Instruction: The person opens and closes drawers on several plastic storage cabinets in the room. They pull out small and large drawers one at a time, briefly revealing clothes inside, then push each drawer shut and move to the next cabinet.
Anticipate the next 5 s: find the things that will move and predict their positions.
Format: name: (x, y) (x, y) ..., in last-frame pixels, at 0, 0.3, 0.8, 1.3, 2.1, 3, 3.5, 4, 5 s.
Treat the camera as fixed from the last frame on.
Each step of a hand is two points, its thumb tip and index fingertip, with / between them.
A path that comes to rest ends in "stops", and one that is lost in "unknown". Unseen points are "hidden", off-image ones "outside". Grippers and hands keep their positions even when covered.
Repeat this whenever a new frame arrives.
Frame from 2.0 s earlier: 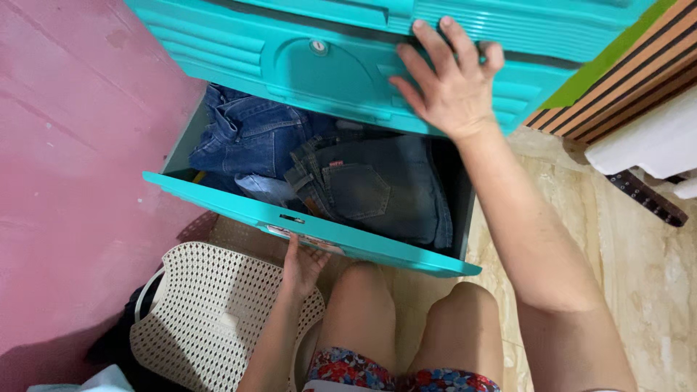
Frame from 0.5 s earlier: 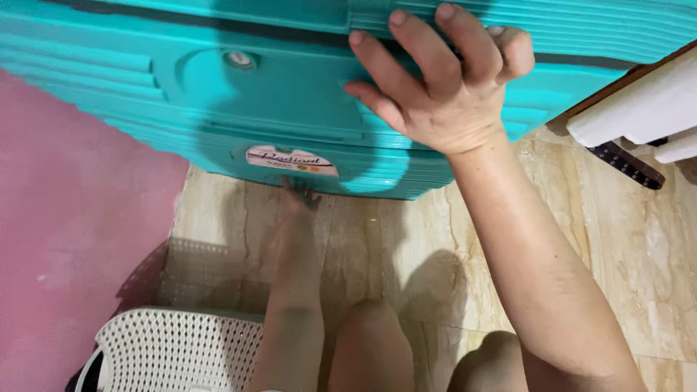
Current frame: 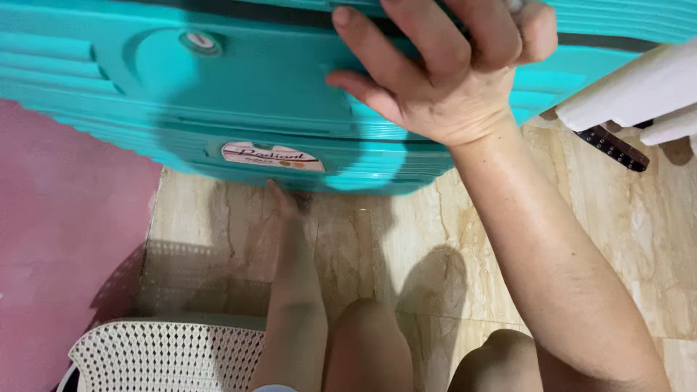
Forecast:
teal drawer with label sticker: (283, 158) (283, 158) (283, 158) (283, 158) (283, 158) (276, 151) (252, 237) (257, 250) (278, 142)
teal drawer with black, red and blue clothes: (292, 187) (288, 222) (285, 255) (276, 243) (293, 181) (288, 177) stops
left hand: (260, 174)/(285, 167) (266, 227)/(292, 217) (260, 257)/(288, 241) (253, 247)/(278, 234) (269, 166)/(285, 152) (244, 144)/(274, 130) (242, 253)/(265, 237) (252, 271)/(246, 258) (318, 126)/(216, 114)
right hand: (372, 92)/(362, 33) (372, 82)/(360, 30) (375, 64)/(367, 29) (377, 78)/(359, 39) (362, 82)/(343, 43) (349, 54)/(340, 15) (340, 46)/(331, 3) (338, 34)/outside (356, 57)/(349, 18)

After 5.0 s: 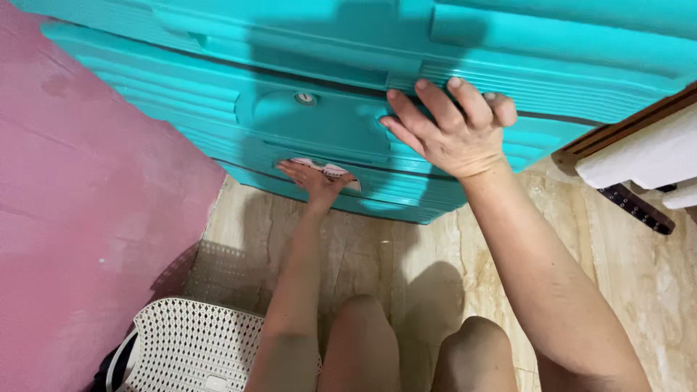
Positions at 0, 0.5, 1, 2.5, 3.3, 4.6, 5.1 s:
teal drawer with gray clothes: (314, 122) (314, 122) (312, 118) (308, 206) (317, 119) (326, 130) hidden
teal drawer with beige and navy clothes: (327, 38) (327, 38) (327, 38) (327, 38) (327, 38) outside outside
left hand: (360, 167)/(279, 149) (324, 139)/(307, 128) (318, 117)/(320, 119) (292, 192)/(177, 152) (311, 99)/(203, 47) (208, 22)/(245, 48) (222, 120)/(263, 134)
right hand: (400, 122)/(399, 98) (384, 105)/(387, 83) (386, 113)/(387, 78) (397, 197)/(433, 145) (407, 116)/(430, 70) (426, 135)/(406, 113) (432, 153)/(501, 19)

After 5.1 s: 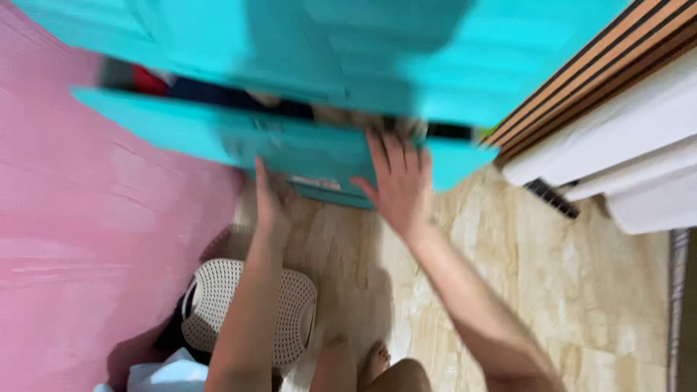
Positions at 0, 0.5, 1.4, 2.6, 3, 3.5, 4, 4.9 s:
teal drawer with beige and navy clothes: (278, 133) (290, 227) (293, 232) (274, 235) (282, 189) (293, 146) (265, 121) (265, 121)
teal drawer with jeans and trousers: (294, 49) (294, 49) (294, 49) (294, 49) (294, 49) (294, 49) (261, 65) (241, 175)
left hand: (257, 160)/(278, 163) (237, 239)/(267, 233) (188, 248)/(219, 237) (229, 252)/(196, 249) (229, 205)/(218, 198) (250, 150)/(223, 129) (280, 124)/(274, 121) (248, 217)/(224, 198)
right hand: (356, 183)/(375, 134) (362, 244)/(373, 215) (365, 278)/(370, 266) (381, 273)/(393, 251) (384, 217)/(386, 200) (388, 172)/(386, 175) (390, 224)/(388, 217) (454, 258)/(468, 230)

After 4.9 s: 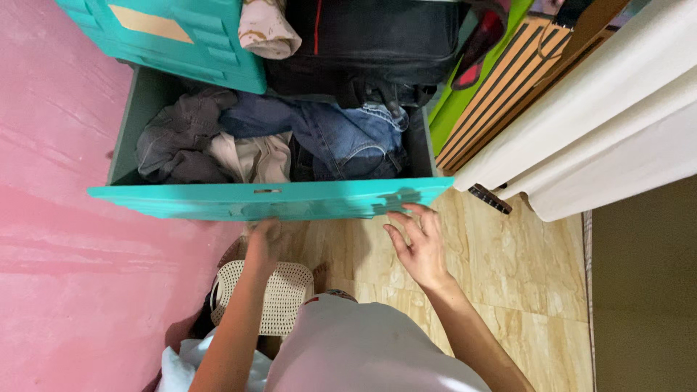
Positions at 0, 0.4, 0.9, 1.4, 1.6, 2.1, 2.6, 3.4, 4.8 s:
teal drawer with jeans and trousers: (272, 196) (274, 194) (276, 149) (284, 138) (277, 125) (304, 90) hidden hidden hidden
left hand: (272, 221)/(253, 211) (270, 215)/(196, 211) (270, 164)/(208, 141) (272, 148)/(208, 125) (256, 172)/(196, 148) (232, 356)/(179, 371) outside outside outside
right hand: (386, 230)/(389, 214) (347, 224)/(360, 191) (343, 177)/(354, 154) (363, 157)/(343, 146) (339, 147)/(335, 130) (310, 221)/(299, 187) outside outside outside

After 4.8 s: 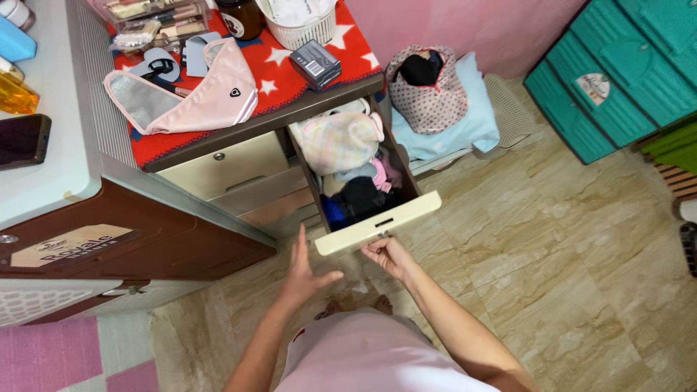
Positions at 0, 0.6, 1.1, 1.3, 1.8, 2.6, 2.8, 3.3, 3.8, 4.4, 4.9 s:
small cream drawer with garments: (377, 220) (376, 220) (377, 224) (375, 227) (379, 235) (375, 243) (378, 242) (375, 229) (335, 131) (332, 127) (319, 116)
small cream drawer with brown wallet: (223, 166) (223, 166) (223, 166) (223, 166) (223, 166) (223, 166) (223, 166) (223, 166) (223, 166) (223, 166) (240, 172)
pastel plaid cloth: (338, 140) (338, 140) (338, 140) (338, 140) (365, 149) (355, 144) (351, 137) (351, 136) hidden hidden hidden
left hand: (336, 271)/(301, 226) (340, 254)/(323, 233) (326, 230)/(304, 205) (355, 191)/(356, 161) (359, 150)/(351, 135) (353, 161)/(347, 133) (351, 144)/(338, 115) (346, 171)/(336, 141) (313, 154)/(297, 108) (306, 157)/(301, 139) (259, 185)/(258, 178)
right hand: (373, 241)/(369, 239) (389, 245)/(380, 236) (380, 246)/(382, 209) (384, 249)/(385, 212) (378, 254)/(386, 223) (378, 262)/(384, 228) (378, 261)/(385, 227) (373, 247)/(384, 209) (340, 154)/(356, 107) (339, 135)/(353, 97) (262, 157)/(258, 110)

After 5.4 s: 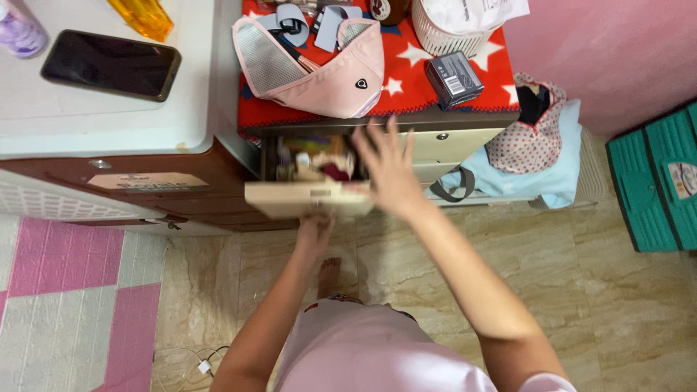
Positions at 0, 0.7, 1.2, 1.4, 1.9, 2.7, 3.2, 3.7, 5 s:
small cream drawer with brown wallet: (309, 196) (310, 262) (309, 251) (324, 205) (316, 159) stops
wide light gray drawer: (414, 174) (414, 174) (414, 174) (414, 174) (414, 174) (414, 174) (370, 171) (379, 187) (391, 277)
left hand: (327, 214)/(317, 197) (319, 267)/(322, 257) (308, 259)/(251, 233) (311, 217)/(277, 193) (326, 182)/(314, 154) (323, 212)/(324, 199) (311, 222)/(316, 212) (311, 233)/(319, 205) (327, 289)/(332, 267)
right hand: (345, 192)/(356, 136) (349, 282)/(343, 253) (351, 262)/(355, 203) (350, 216)/(378, 154) (345, 166)/(380, 118) (384, 185)/(400, 178) (403, 185)/(372, 183) (404, 214)/(367, 207) (426, 273)/(393, 270)

